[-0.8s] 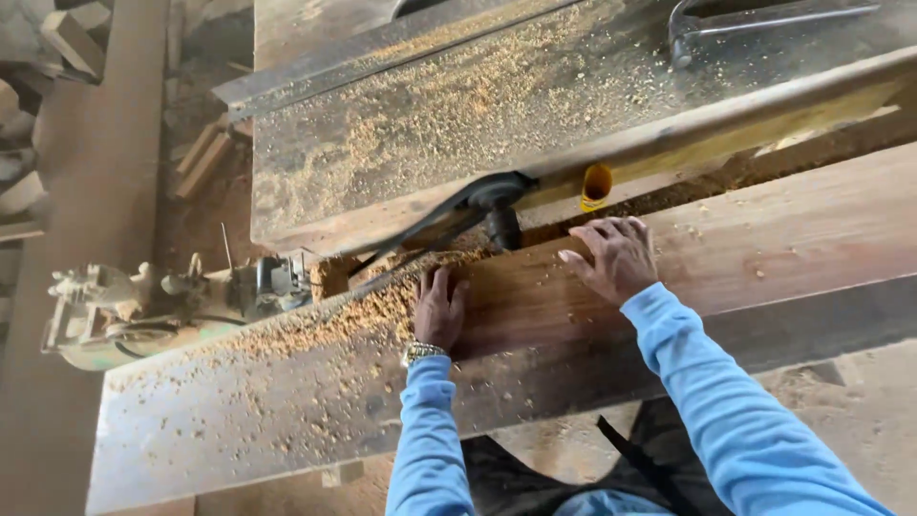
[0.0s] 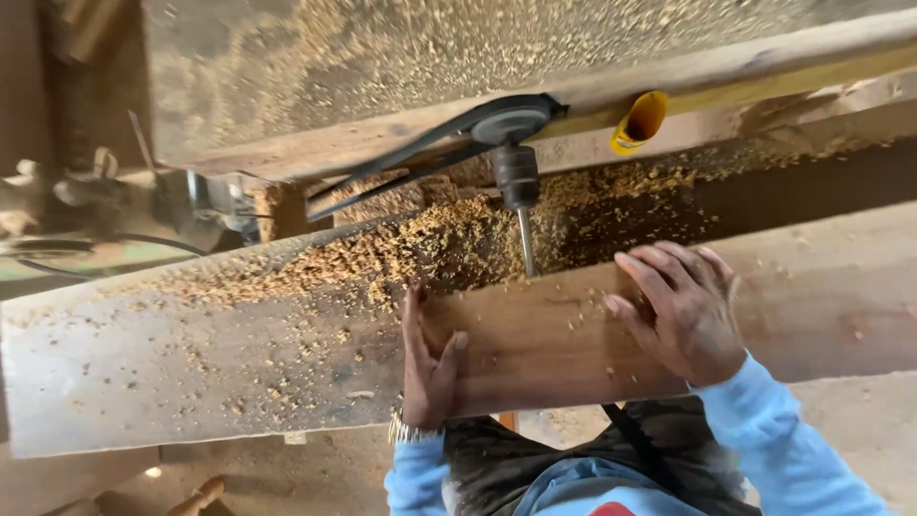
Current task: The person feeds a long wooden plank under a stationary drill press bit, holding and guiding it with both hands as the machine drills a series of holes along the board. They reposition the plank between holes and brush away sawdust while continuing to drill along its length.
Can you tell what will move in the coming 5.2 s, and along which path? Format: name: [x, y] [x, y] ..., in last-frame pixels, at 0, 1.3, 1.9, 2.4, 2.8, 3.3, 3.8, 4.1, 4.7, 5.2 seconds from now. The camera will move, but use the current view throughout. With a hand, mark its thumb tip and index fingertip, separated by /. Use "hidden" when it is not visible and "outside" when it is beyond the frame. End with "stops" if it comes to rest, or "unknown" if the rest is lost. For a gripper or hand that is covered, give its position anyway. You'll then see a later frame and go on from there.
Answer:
long wooden plank: [673, 318] [617, 321] [593, 330] [591, 329] [592, 329] [589, 325] [589, 326] [586, 320] [585, 320] [585, 307]
left hand: [460, 334]/[410, 289] [621, 344]/[598, 295] [430, 373]/[397, 354] [442, 357]/[398, 341] [441, 357]/[397, 339] [442, 352]/[398, 334] [440, 350]/[397, 327] [439, 345]/[399, 320] [437, 338]/[399, 311] [438, 317]/[402, 288]
right hand: [613, 303]/[623, 258] [614, 330]/[624, 283] [611, 328]/[621, 282] [621, 332]/[630, 288] [621, 327]/[630, 286] [621, 326]/[629, 281] [619, 321]/[633, 281] [615, 313]/[627, 269] [620, 312]/[631, 268] [623, 297]/[628, 248]

